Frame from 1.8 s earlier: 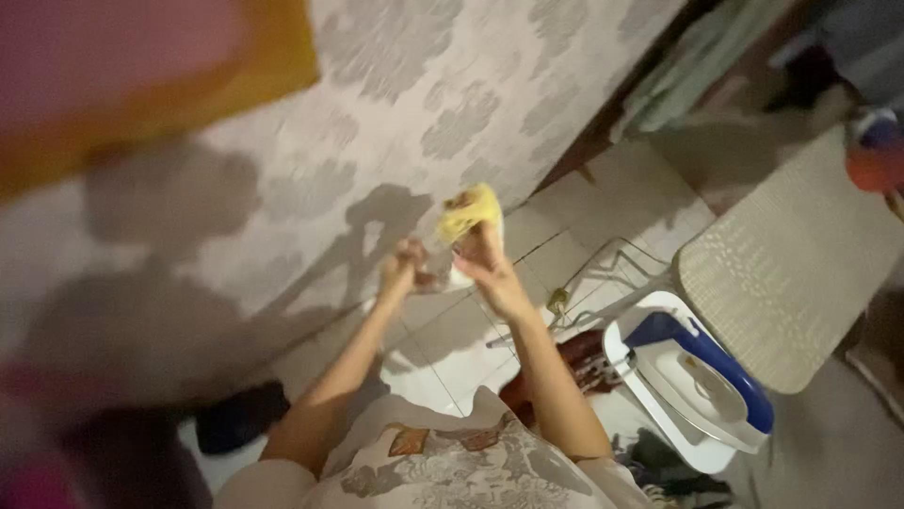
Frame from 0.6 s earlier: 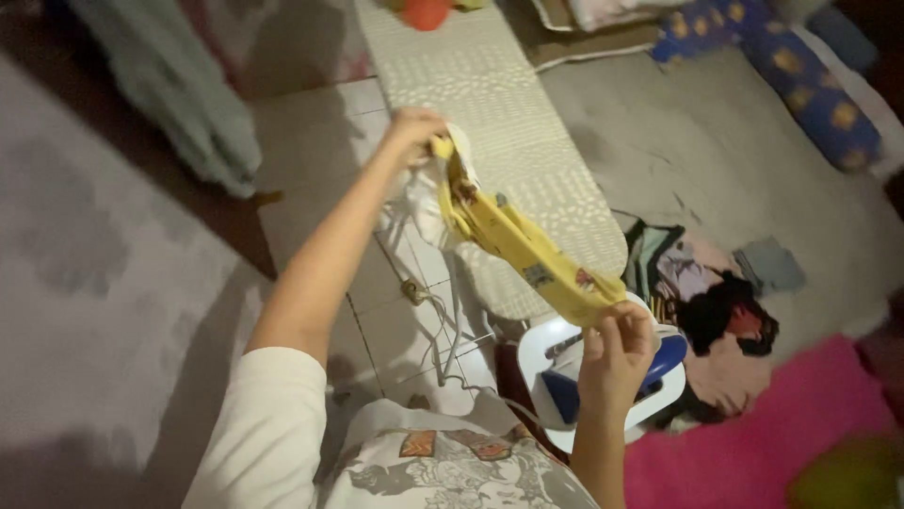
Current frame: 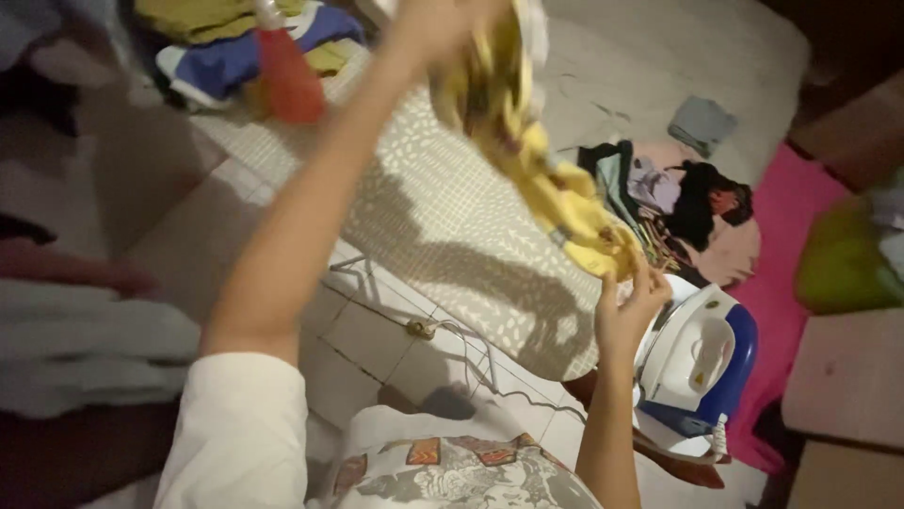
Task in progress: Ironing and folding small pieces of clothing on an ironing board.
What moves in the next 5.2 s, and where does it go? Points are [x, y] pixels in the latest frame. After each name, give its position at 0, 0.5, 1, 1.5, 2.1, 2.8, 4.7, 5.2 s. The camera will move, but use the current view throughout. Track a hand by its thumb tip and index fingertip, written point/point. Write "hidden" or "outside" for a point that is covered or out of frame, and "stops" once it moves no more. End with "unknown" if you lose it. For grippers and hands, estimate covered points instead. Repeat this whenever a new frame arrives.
yellow animal-print children's pants: [525, 148] [504, 191] [496, 153] [485, 166] [468, 156] [507, 44] [534, 53] [542, 55]
left hand: [474, 70]/[469, 66] [517, 221]/[515, 208] [511, 203]/[511, 190] [441, 231]/[460, 229] [423, 239]/[444, 244] outside unknown
right hand: [616, 275]/[624, 256] [517, 229]/[513, 217] [500, 204]/[501, 190] [470, 220]/[487, 204] [431, 144]/[462, 111] [722, 175]/[729, 173] [648, 52]/[632, 29] [636, 40]/[646, 40]

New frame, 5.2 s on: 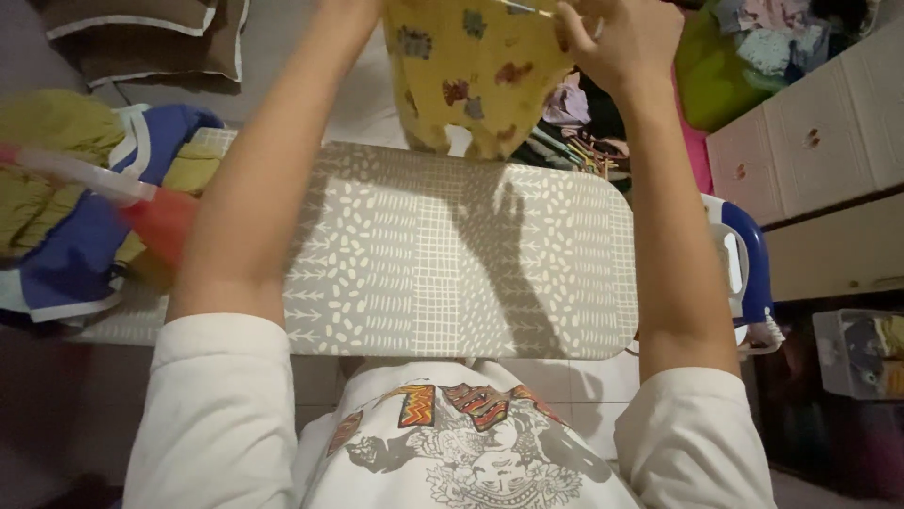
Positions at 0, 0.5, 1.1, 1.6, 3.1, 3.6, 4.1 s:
yellow animal-print children's pants: [469, 71] [494, 93] [439, 250] [440, 249] [414, 130] [478, 214] [430, 252]
right hand: [570, 21]/[578, 15] [618, 130]/[621, 117] [496, 294]/[484, 269] [510, 357]/[493, 335] [581, 96]/[605, 63] [597, 136]/[588, 112] [552, 299]/[567, 260]

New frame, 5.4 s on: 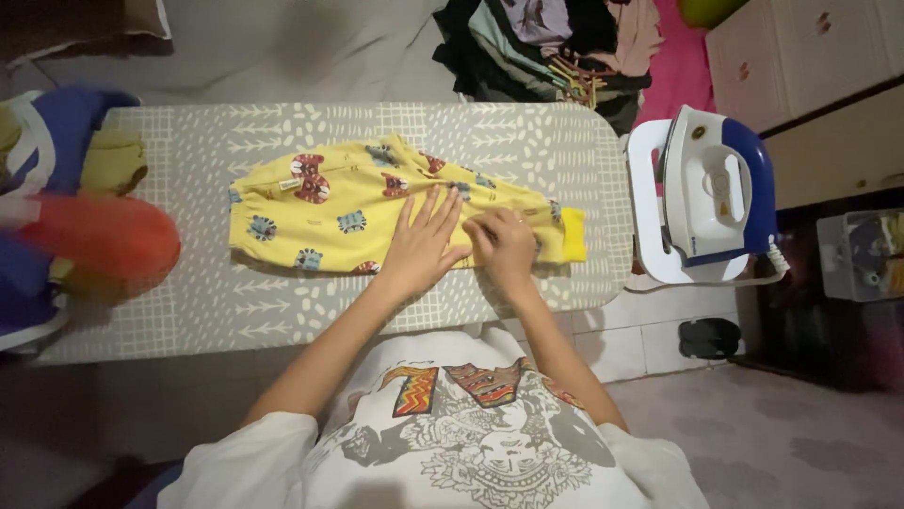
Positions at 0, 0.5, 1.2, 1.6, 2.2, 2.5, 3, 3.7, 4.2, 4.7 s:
left hand: [466, 252]/[457, 199] [514, 270]/[523, 223] [487, 191]/[501, 182] [477, 183]/[506, 179] [476, 182]/[505, 179] [474, 182]/[503, 179] [477, 180]/[506, 178] [365, 238]/[358, 219] [405, 167]/[416, 155] [388, 142]/[387, 124]
right hand: [470, 229]/[476, 219] [716, 369]/[725, 356] [572, 238]/[568, 228] [535, 236]/[548, 246] [586, 222]/[589, 224] [586, 213]/[589, 215] [579, 215]/[593, 202] [571, 239]/[582, 228] [563, 213]/[567, 206] [576, 203]/[587, 183]

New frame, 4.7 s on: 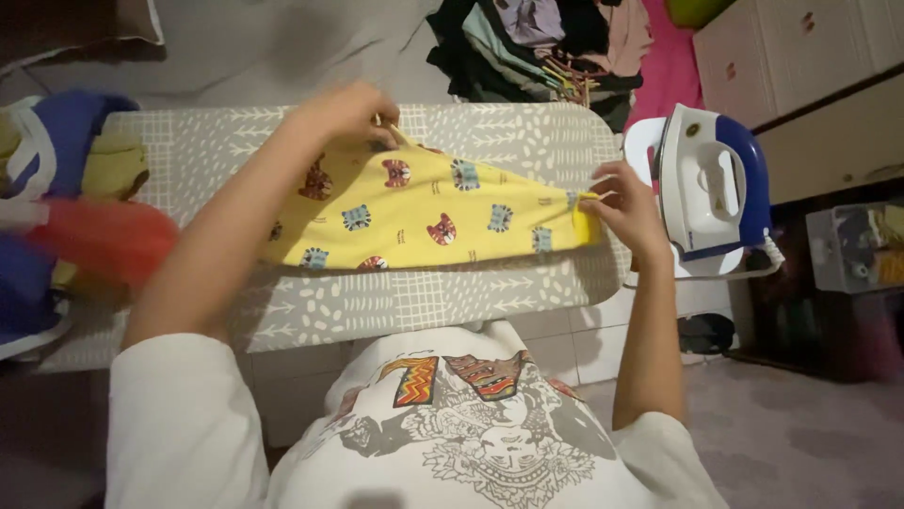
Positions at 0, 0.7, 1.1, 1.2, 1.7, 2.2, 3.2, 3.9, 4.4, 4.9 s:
yellow animal-print children's pants: [417, 205] [410, 162] [404, 202] [409, 187] [400, 185] [401, 186] [403, 184] [411, 192] stops
left hand: [391, 146]/[390, 129] [340, 106]/[349, 97] [301, 98]/[312, 79] [349, 109]/[344, 86] [521, 228]/[528, 214] [553, 187]/[551, 177] [426, 174]/[447, 155] [312, 139]/[309, 105] [462, 249]/[469, 231] [475, 219]/[481, 196]
right hand: [578, 202]/[588, 183] [579, 188]/[580, 162] [606, 207]/[612, 165] [575, 200]/[585, 158] [579, 202]/[586, 199] [584, 200]/[565, 204] [518, 207]/[522, 173] [571, 199]/[574, 190] [572, 162]/[582, 163] [561, 163]/[562, 150]

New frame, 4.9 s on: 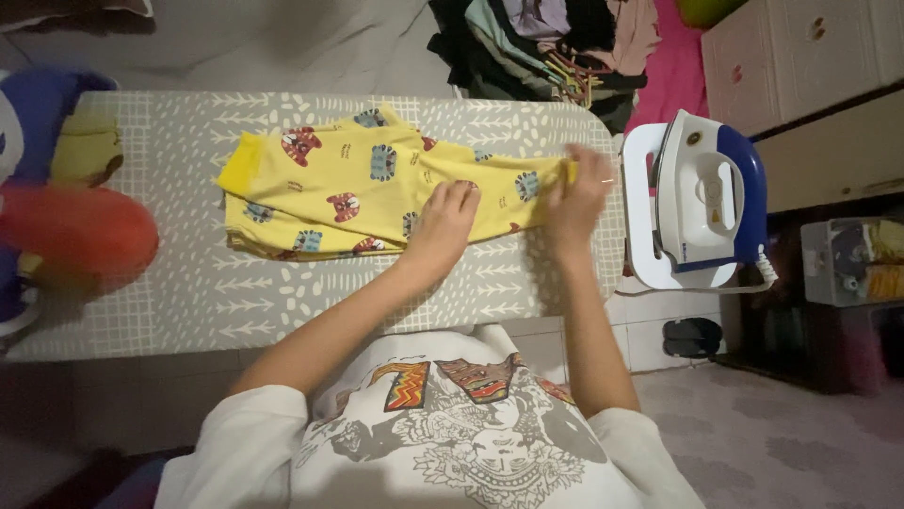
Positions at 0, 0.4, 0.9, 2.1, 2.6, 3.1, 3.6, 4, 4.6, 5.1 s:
yellow animal-print children's pants: [400, 187] [399, 186] [399, 188] [398, 185] [403, 187] [403, 184] [407, 185] [406, 187] [396, 192] [398, 214]
left hand: [466, 218]/[473, 194] [493, 197]/[466, 148] [531, 228]/[548, 194] [305, 199]/[263, 185] [226, 177]/[202, 143] [518, 193]/[535, 151] [418, 249]/[418, 192] [284, 247]/[298, 215] [274, 259]/[278, 233] [154, 211]/[133, 146]
right hand: [557, 165]/[558, 152] [541, 216]/[556, 184] [590, 195]/[600, 205] [576, 197]/[591, 184] [564, 210]/[577, 201] [589, 193]/[546, 183] [577, 185]/[570, 181] [583, 202]/[584, 194] [553, 237]/[541, 209] [646, 189]/[649, 171]

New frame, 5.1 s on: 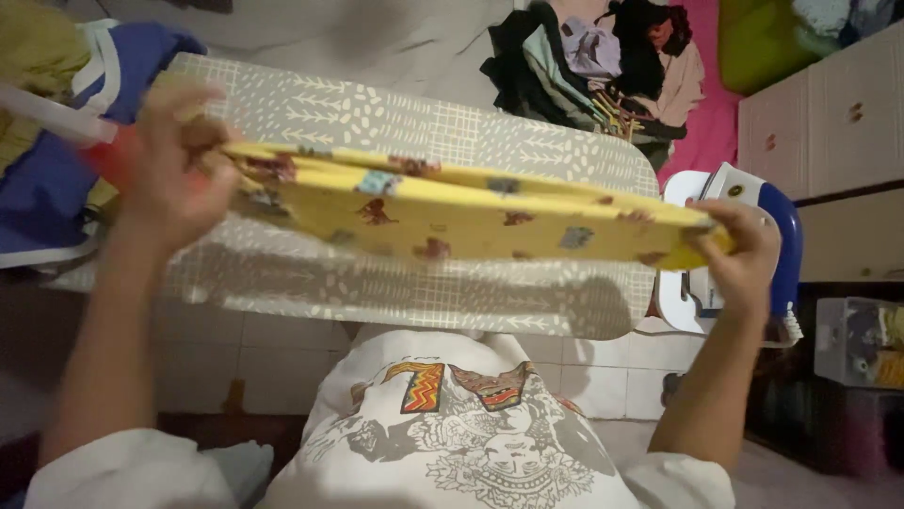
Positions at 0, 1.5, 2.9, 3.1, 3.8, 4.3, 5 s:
left hand: [233, 166]/[233, 103] [419, 208]/[413, 170] [436, 292]/[431, 275] [435, 284]/[430, 276] [355, 237]/[353, 197] [435, 218]/[430, 172] [444, 242]/[444, 200]
right hand: [686, 228]/[692, 211] [501, 221]/[513, 184] [469, 294]/[445, 283] [469, 298]/[447, 284] [440, 277]/[447, 322] [482, 225]/[492, 186] [757, 234]/[799, 229]

